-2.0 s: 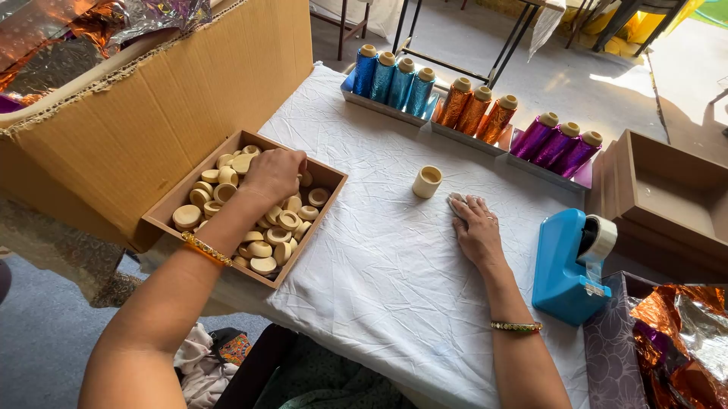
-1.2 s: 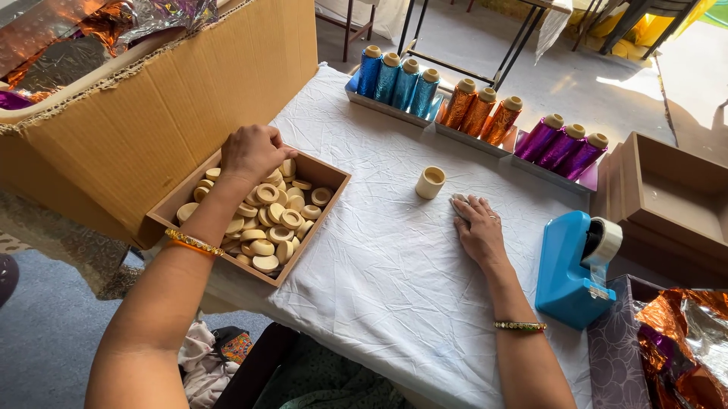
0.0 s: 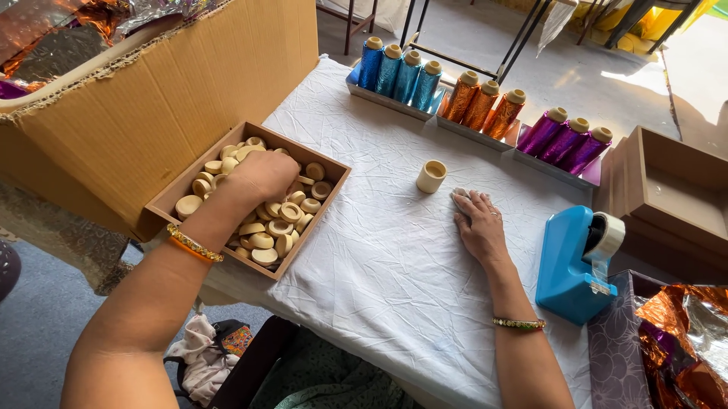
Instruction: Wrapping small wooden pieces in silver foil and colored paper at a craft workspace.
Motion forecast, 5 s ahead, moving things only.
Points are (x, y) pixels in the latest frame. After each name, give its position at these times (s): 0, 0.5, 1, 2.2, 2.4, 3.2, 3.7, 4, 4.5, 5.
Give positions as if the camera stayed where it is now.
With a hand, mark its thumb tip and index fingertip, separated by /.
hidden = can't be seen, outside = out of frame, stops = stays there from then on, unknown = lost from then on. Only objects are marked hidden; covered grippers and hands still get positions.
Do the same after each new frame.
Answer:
small white wiping cloth: (460, 194) (460, 194) (460, 194) (490, 201) (491, 201) (477, 172) (490, 189) (490, 167) (499, 191) (485, 191)
flat round wooden cap: hidden hidden hidden (486, 225) (450, 197) (450, 197) (450, 197) (450, 197) (450, 197) hidden
left hand: (281, 198)/(286, 188) (292, 172)/(294, 172) (293, 188)/(291, 186) (462, 231)/(452, 226) (469, 222)/(467, 207) (474, 188)/(478, 178) (491, 211)/(499, 205) (480, 188)/(484, 181) (483, 191)/(486, 183) (484, 195)/(483, 192)
right hand: (454, 214)/(456, 196) (454, 214)/(455, 196) (454, 216)/(454, 197) (494, 201)/(493, 187) (497, 204)/(495, 189) (477, 190)/(472, 173) (514, 195)/(495, 180) (485, 189)/(497, 166) (525, 192)/(516, 173) (487, 190)/(487, 170)

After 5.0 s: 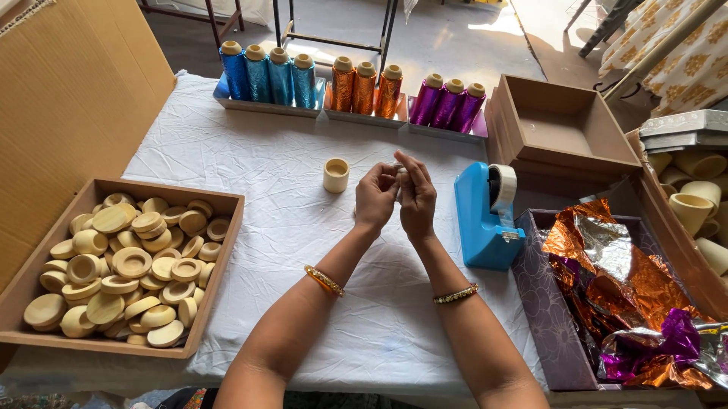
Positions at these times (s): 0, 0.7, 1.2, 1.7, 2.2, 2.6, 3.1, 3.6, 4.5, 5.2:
small white wiping cloth: (402, 176) (392, 167) (395, 170) (390, 163) (395, 161) (391, 163) (391, 164) (395, 168) (412, 181) (418, 179)
small domed wooden cap: (400, 173) hidden hidden hidden hidden hidden (381, 177) (385, 174) (393, 168) (396, 172)
left hand: (402, 178)/(401, 175) (396, 181)/(391, 172) (399, 183)/(398, 173) (400, 176)/(389, 171) (405, 177)/(403, 169) (395, 180)/(401, 168) (398, 171)/(392, 170) (390, 168)/(386, 178) (401, 177)/(393, 157) (406, 183)/(400, 163)
right hand: (403, 173)/(397, 153) (398, 175)/(392, 156) (400, 175)/(394, 156) (403, 175)/(397, 155) (406, 175)/(401, 154) (402, 175)/(397, 156) (406, 173)/(400, 158) (398, 177)/(395, 158) (402, 180)/(402, 162) (407, 178)/(413, 160)

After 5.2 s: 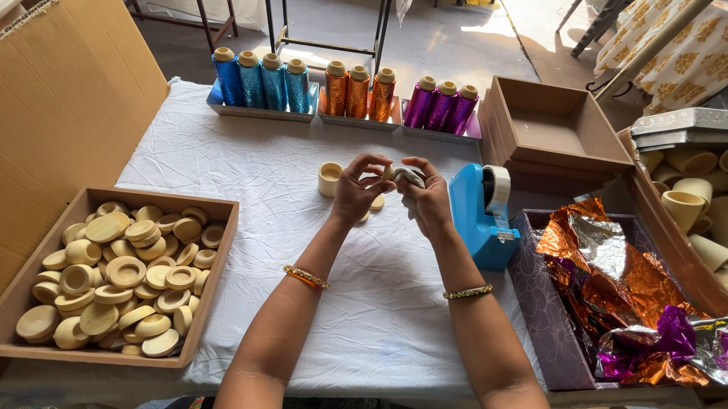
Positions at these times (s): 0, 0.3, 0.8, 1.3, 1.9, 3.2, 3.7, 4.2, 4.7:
small white wiping cloth: (409, 180) (407, 173) (392, 181) (404, 188) (412, 175) (395, 186) (386, 182) (391, 178) (398, 205)
left hand: (398, 184)/(391, 164) (365, 162)/(380, 159) (378, 165)/(387, 176) (398, 183)/(390, 169) (381, 170)/(384, 155) stops
right hand: (399, 179)/(404, 161) (400, 171)/(402, 161) (396, 180)/(394, 174) (393, 184)/(390, 177) (411, 174)/(408, 164) (396, 185)/(393, 176) (390, 192)/(382, 178) (385, 188)/(383, 178) (394, 186)/(387, 180)

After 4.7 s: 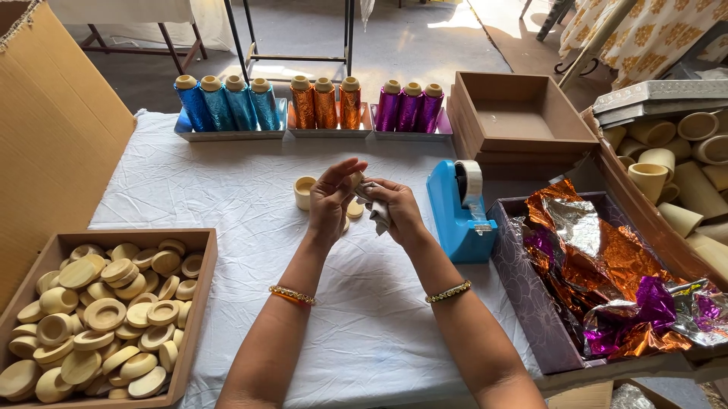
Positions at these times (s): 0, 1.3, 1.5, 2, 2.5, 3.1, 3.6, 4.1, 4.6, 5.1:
small white wiping cloth: (377, 206) (378, 205) (364, 194) (371, 191) (374, 195) (364, 192) (383, 204) (383, 206) (372, 187) (371, 187)
small domed wooden cap: (355, 180) (356, 180) (355, 183) (359, 189) (357, 185) (355, 192) (361, 188) (364, 190) (359, 187) (361, 214)
left hand: (350, 175)/(355, 160) (356, 186)/(366, 175) (347, 176)/(365, 185) (357, 185)/(369, 172) (361, 191)/(366, 171) (349, 186)/(367, 187) (366, 196)/(368, 178) (369, 199)/(370, 184) (354, 187)/(353, 168) (341, 184)/(361, 183)

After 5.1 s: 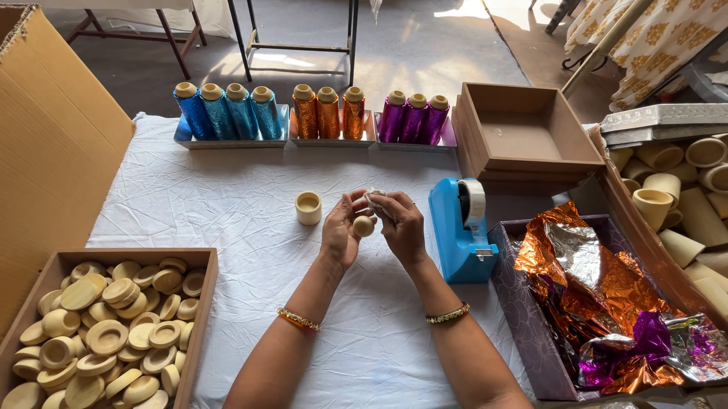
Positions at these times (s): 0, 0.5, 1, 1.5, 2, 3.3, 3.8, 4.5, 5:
small white wiping cloth: (374, 201) (354, 220) (362, 218) (381, 205) (353, 218) (362, 208) (354, 217) (373, 211) (374, 213)
small domed wooden cap: (363, 226) (355, 223) (348, 220) (361, 207) (346, 212) (350, 207) (357, 203) (366, 198) (369, 201)
left hand: (343, 195)/(364, 192) (340, 199)/(357, 189) (329, 195)/(348, 181) (349, 199)/(353, 180) (337, 199)/(345, 177) (334, 194)/(347, 180) (328, 190)/(337, 169) (368, 203)/(367, 196) (372, 207)/(369, 199)
right hand: (377, 206)/(371, 195) (347, 224)/(342, 211) (350, 225)/(351, 208) (373, 204)/(375, 195) (354, 222)/(347, 215) (358, 210)/(361, 202) (344, 222)/(340, 197) (375, 199)/(369, 176) (381, 196)/(372, 177)

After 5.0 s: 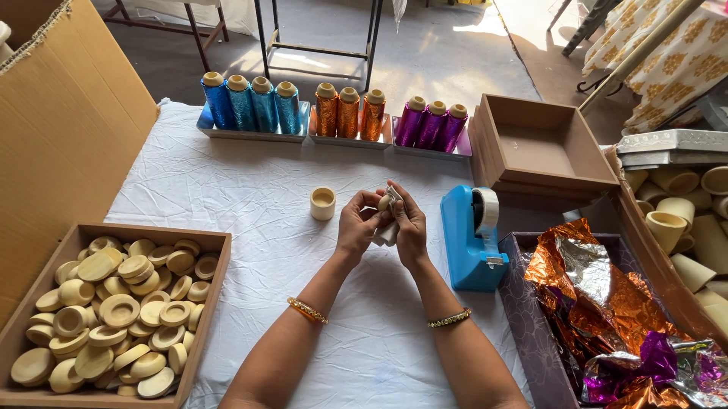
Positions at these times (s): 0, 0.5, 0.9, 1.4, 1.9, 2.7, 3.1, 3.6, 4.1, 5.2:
small white wiping cloth: (389, 215) (391, 217) (387, 216) (387, 206) (397, 210) (363, 212) (372, 217) (394, 210) (372, 212) (376, 216)
flat round wooden cap: hidden (372, 228) (372, 228) (371, 225) (371, 223) (260, 220) hidden hidden hidden hidden
small round wooden cap: hidden hidden hidden hidden hidden hidden hidden (381, 204) (366, 198) (368, 202)
left hand: (388, 209)/(385, 201) (386, 207)/(383, 198) (383, 204)/(380, 195) (382, 201)/(380, 191) (375, 232)/(375, 212) (263, 224)/(273, 194) (312, 217)/(309, 198) (387, 209)/(385, 194) (362, 192)/(362, 191) (367, 202)/(370, 193)
right hand: (397, 199)/(389, 180) (400, 199)/(391, 183) (392, 202)/(385, 184) (387, 200)/(383, 185) (395, 205)/(391, 195) (369, 224)/(352, 218) (368, 217)/(356, 205) (393, 204)/(390, 195) (375, 201)/(369, 182) (376, 206)/(372, 186)

